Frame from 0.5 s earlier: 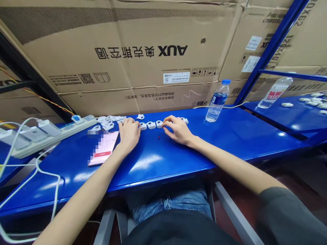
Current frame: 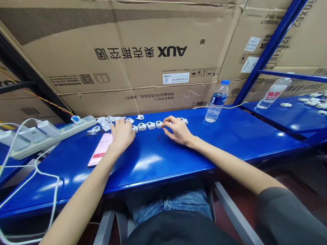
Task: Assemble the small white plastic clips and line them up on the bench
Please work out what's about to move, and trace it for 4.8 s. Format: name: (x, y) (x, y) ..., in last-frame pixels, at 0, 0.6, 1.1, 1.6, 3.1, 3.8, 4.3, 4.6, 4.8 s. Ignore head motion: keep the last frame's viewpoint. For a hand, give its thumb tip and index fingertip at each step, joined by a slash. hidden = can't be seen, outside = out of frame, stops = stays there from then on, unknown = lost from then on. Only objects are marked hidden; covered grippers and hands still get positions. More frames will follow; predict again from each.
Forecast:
white plastic clip: (135, 128) (134, 117) (158, 122) (160, 120) (158, 122) (157, 122) (159, 121) (151, 118) (138, 118)
left hand: (131, 129)/(131, 126) (133, 121)/(132, 120) (156, 128)/(158, 126) (154, 134)/(154, 133) (155, 124)/(155, 125) (154, 124)/(153, 126) (156, 128)/(157, 125) (148, 123)/(149, 122) (137, 121)/(137, 120)

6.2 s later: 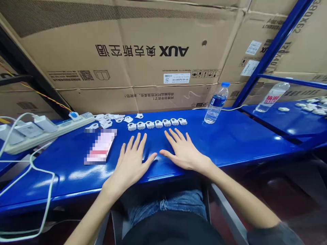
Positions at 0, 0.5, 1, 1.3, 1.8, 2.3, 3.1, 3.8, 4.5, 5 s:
white plastic clip: (182, 121) (182, 121) (182, 121) (182, 121) (182, 121) (182, 121) (182, 121) (182, 121) (183, 121) (174, 116)
left hand: (155, 154)/(147, 135) (154, 148)/(146, 133) (153, 154)/(150, 141) (153, 155)/(151, 142) (85, 130)/(108, 109) (130, 142)/(136, 137) (158, 131)/(150, 114) (158, 150)/(154, 141) (159, 140)/(158, 142) (158, 138)/(158, 136)
right hand: (159, 152)/(164, 133) (158, 146)/(167, 131) (156, 154)/(165, 137) (157, 153)/(163, 138) (247, 119)/(224, 96) (189, 135)/(177, 131) (166, 132)/(168, 109) (165, 147)/(167, 134) (184, 127)/(183, 116) (175, 125)/(175, 112)

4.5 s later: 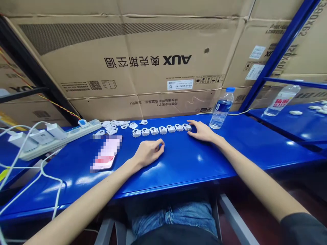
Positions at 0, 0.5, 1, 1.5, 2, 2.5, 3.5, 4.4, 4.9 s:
white plastic clip: (187, 127) (178, 122) (164, 134) (164, 135) (164, 135) (164, 136) (171, 127) (187, 126) (186, 127)
left hand: (163, 146)/(163, 148) (163, 144)/(162, 142) (160, 140)/(158, 137) (163, 140)/(160, 139) (165, 142)/(161, 141) (161, 137)/(159, 139) (162, 138)/(161, 139) (159, 143)/(160, 145) (157, 140)/(158, 140)
right hand: (188, 132)/(187, 121) (179, 130)/(179, 117) (169, 142)/(166, 130) (168, 143)/(165, 131) (169, 144)/(165, 132) (168, 144)/(164, 134) (174, 134)/(172, 124) (186, 132)/(185, 122) (179, 133)/(178, 122)

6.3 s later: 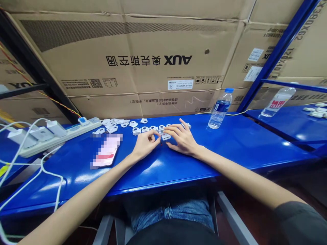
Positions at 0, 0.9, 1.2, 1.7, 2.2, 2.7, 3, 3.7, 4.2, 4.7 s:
white plastic clip: (165, 134) (167, 130) (175, 123) (178, 125) (178, 126) (177, 127) (177, 127) hidden hidden hidden
white plastic clip: (171, 128) (171, 128) (171, 128) (171, 128) (171, 128) (171, 128) (171, 128) (170, 127) (162, 130) (162, 132)
left hand: (161, 138)/(160, 138) (160, 138)/(159, 139) (158, 141)/(158, 141) (156, 142)/(157, 143) (155, 143)/(157, 142) (155, 143)/(157, 142) (155, 143)/(157, 142) (153, 140)/(155, 140) (155, 138)/(157, 134) (156, 137)/(157, 135)
right hand: (167, 141)/(161, 133) (170, 137)/(165, 129) (175, 131)/(175, 120) (178, 132)/(178, 123) (179, 132)/(178, 124) (178, 132)/(177, 123) (174, 134)/(172, 126) (172, 131)/(171, 127) (167, 136)/(164, 132) (166, 138)/(164, 134)

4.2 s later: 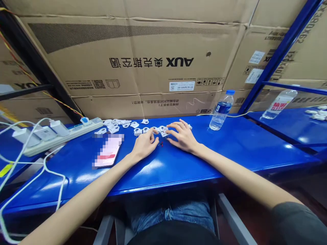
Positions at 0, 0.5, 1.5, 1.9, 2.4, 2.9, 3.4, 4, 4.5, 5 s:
white plastic clip: (163, 131) (163, 133) (163, 134) (164, 132) (171, 127) (172, 128) (171, 128) hidden hidden hidden
left hand: (157, 138)/(158, 135) (157, 138)/(158, 136) (159, 138)/(158, 139) (159, 138)/(158, 140) (158, 140)/(158, 142) (159, 141)/(159, 142) (158, 141)/(159, 141) (155, 136)/(156, 136) stops
right hand: (168, 137)/(165, 133) (167, 139)/(165, 135) (167, 140)/(165, 136) (168, 138)/(166, 135) (173, 132)/(172, 128) (173, 132)/(172, 128) (168, 133)/(168, 129) (164, 134)/(163, 129) (164, 136)/(163, 131) (164, 137)/(162, 132)

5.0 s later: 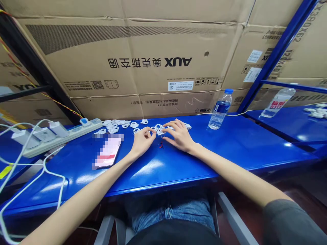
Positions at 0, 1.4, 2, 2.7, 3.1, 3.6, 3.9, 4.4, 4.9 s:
left hand: (155, 134)/(156, 134) (158, 146)/(158, 146) (156, 146)/(157, 146) (157, 144)/(157, 144) (152, 134)/(152, 134) (154, 131)/(153, 131) (153, 131)/(152, 131) stops
right hand: (163, 137)/(161, 132) (165, 136)/(165, 131) (165, 134)/(164, 130) (158, 134)/(158, 128) stops

